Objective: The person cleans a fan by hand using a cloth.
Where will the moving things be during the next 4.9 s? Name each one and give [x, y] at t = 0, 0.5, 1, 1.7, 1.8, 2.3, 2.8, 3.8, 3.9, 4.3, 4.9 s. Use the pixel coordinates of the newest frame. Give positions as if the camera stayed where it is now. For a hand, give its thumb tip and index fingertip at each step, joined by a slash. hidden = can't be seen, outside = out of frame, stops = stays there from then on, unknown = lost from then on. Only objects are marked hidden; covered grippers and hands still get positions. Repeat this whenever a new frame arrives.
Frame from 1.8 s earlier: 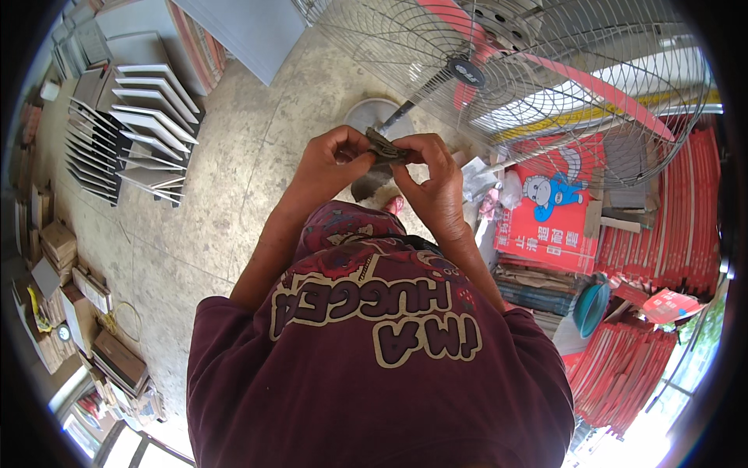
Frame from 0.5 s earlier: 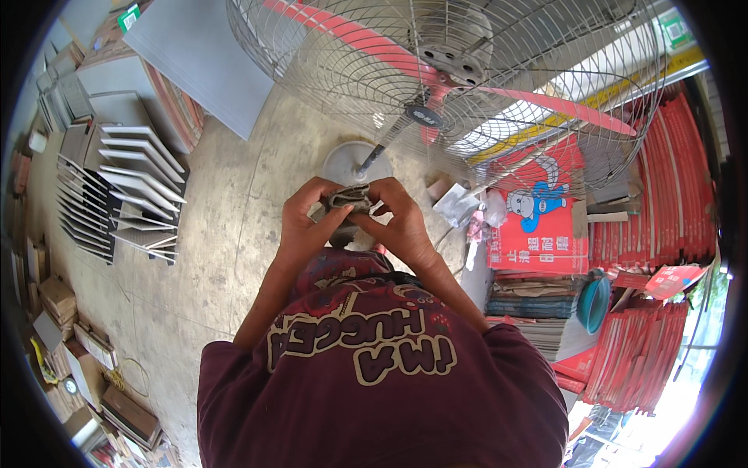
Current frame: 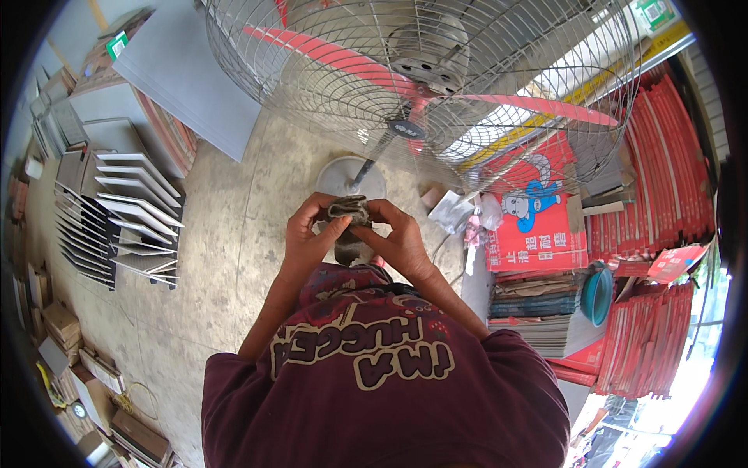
gray-brown cleaning cloth: [348, 219] [341, 213] [347, 209] [371, 206] [374, 207] [395, 201] [478, 119] [398, 162] [396, 152] [425, 40] [396, 136]
left hand: [347, 219]/[344, 209] [339, 213]/[334, 210] [354, 221]/[340, 207] [363, 232]/[360, 209] [365, 232]/[362, 209] [384, 237]/[383, 205] [375, 225]/[375, 195] [366, 174]/[366, 156] [364, 162]/[364, 142] [374, 47]/[395, 18] [371, 131]/[379, 113]
right hand: [357, 232]/[365, 210] [366, 221]/[377, 199] [353, 232]/[367, 200] [368, 224]/[381, 200] [371, 222]/[383, 200] [406, 208]/[414, 189] [488, 118]/[507, 109] [409, 163]/[432, 118] [414, 158]/[433, 112] [456, 85]/[465, 50] [429, 149]/[430, 120]

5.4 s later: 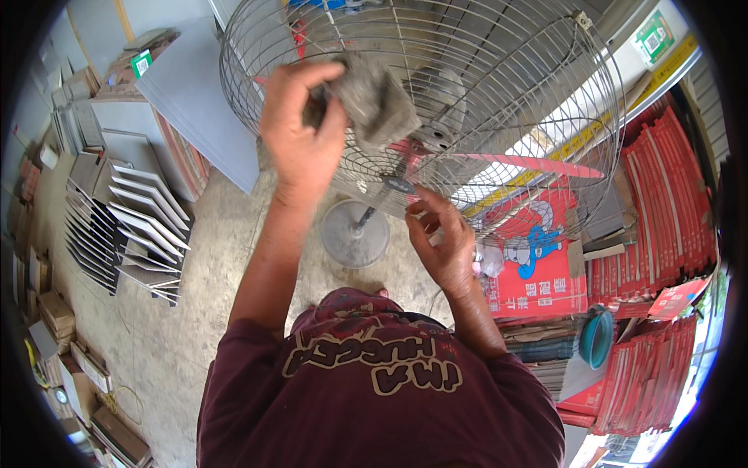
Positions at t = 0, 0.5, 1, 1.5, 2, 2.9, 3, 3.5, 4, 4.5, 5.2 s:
gray-brown cleaning cloth: [372, 102] [355, 117] [321, 33] [242, 89] [288, 117] [304, 124] [302, 124] [292, 115] [301, 128] [315, 137] [314, 137]
left hand: [333, 101]/[336, 76] [322, 92]/[322, 64] outside [227, 75]/[210, 65] [281, 117]/[263, 108] [319, 129]/[304, 120] [313, 129]/[299, 120] [305, 124]/[291, 111] [306, 139]/[295, 122] [319, 145]/[306, 126] [312, 140]/[301, 119]
right hand: [412, 222]/[421, 188] [419, 238]/[425, 211] [420, 243]/[428, 218] [419, 248]/[421, 223] [408, 251]/[410, 225] [402, 259]/[399, 235] [402, 259]/[399, 235] [399, 259]/[397, 233] [434, 222]/[438, 194] [450, 191]/[467, 152] [452, 191]/[464, 154]

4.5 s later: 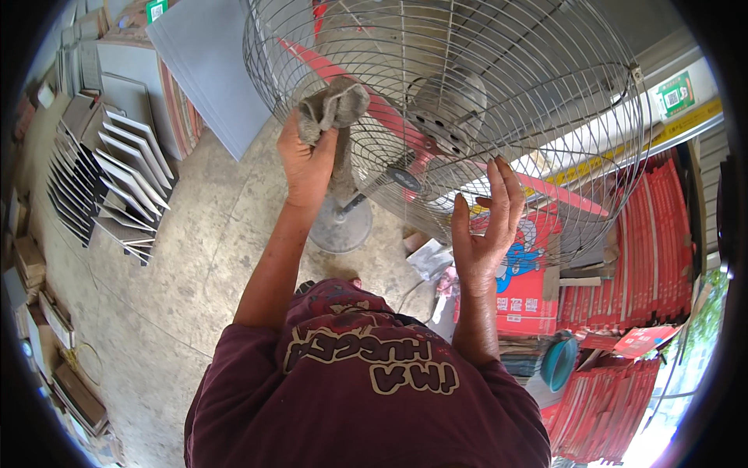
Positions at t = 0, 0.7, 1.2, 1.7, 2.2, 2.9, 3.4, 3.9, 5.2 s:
gray-brown cleaning cloth: [334, 113] [335, 114] [337, 110] [381, 106] [384, 98] [411, 168] [301, 105] [357, 131] [288, 106]
left hand: [337, 123]/[328, 100] [331, 116]/[326, 91] [333, 110]/[327, 89] [372, 103]/[361, 83] [370, 101]/[364, 75] [409, 158]/[407, 136] [302, 103]/[295, 90] [357, 135]/[349, 117] [283, 108]/[272, 92]
right hand: [464, 198]/[493, 164] [466, 198]/[489, 165] [465, 199]/[484, 169] [467, 197]/[480, 169] [464, 197]/[480, 172] [459, 199]/[478, 174] stops

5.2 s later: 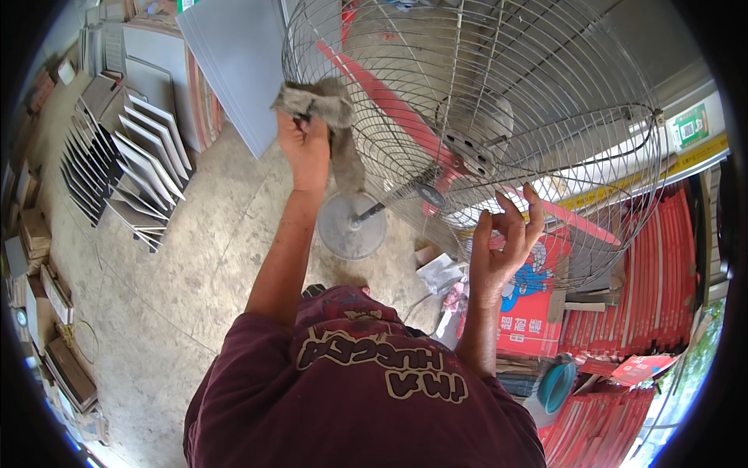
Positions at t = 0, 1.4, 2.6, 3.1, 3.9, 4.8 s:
gray-brown cleaning cloth: [325, 112] [330, 143] [368, 161] [394, 169] [399, 193] [417, 198]
left hand: [319, 114]/[309, 96] [323, 140]/[315, 132] [384, 165]/[372, 151] [401, 181]/[393, 167] [397, 202]/[397, 187] [423, 207]/[419, 194]

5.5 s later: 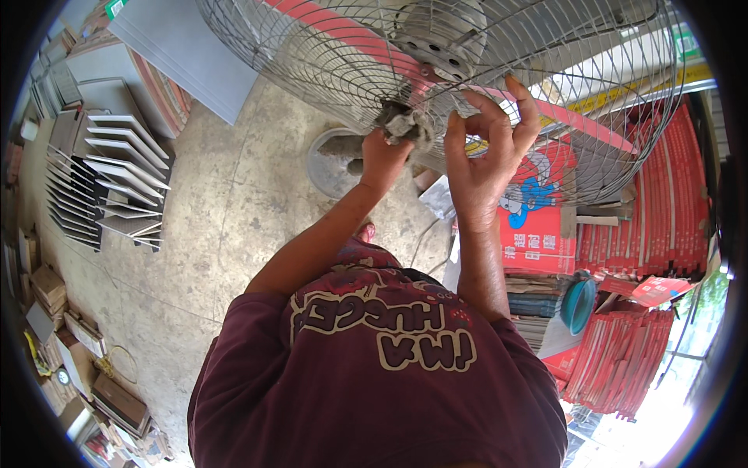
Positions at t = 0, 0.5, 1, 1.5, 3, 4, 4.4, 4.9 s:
gray-brown cleaning cloth: [402, 125] [405, 121] [360, 131] [348, 137] [373, 143] [398, 127] [449, 156] [433, 144]
left hand: [410, 137]/[407, 124] [411, 129]/[403, 115] [363, 134]/[356, 120] [342, 148]/[349, 123] [320, 166]/[315, 135] [330, 186]/[329, 162] [340, 187]/[339, 163] [340, 190]/[342, 166]
right hand: [458, 117]/[468, 96] [457, 119]/[469, 95] [456, 120]/[469, 96] [404, 164]/[418, 127] [393, 144]/[386, 131] [419, 129]/[419, 123] [462, 163]/[459, 156] [448, 151]/[454, 145]

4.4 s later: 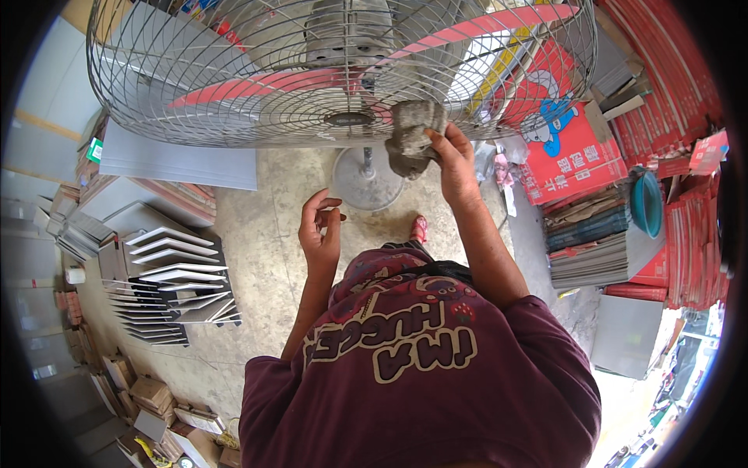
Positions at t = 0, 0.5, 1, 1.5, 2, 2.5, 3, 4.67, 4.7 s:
gray-brown cleaning cloth: [414, 133] [382, 135] [433, 147] [418, 138] [433, 151] [368, 152] [447, 151] [383, 160] [379, 161]
left hand: [336, 210]/[326, 191] [338, 213]/[329, 192] [347, 214]/[338, 194] [349, 223]/[341, 204] [336, 240]/[327, 221] [327, 248]/[317, 231] [332, 245]/[323, 228] [323, 250]/[314, 232] [324, 250]/[315, 232]
right hand: [429, 133]/[424, 127] [399, 133]/[404, 123] [442, 144]/[444, 141] [435, 135]/[438, 129] [449, 142]/[449, 142] [379, 146]/[383, 136] [457, 143]/[457, 141] [392, 147]/[395, 146] [386, 148]/[389, 146]

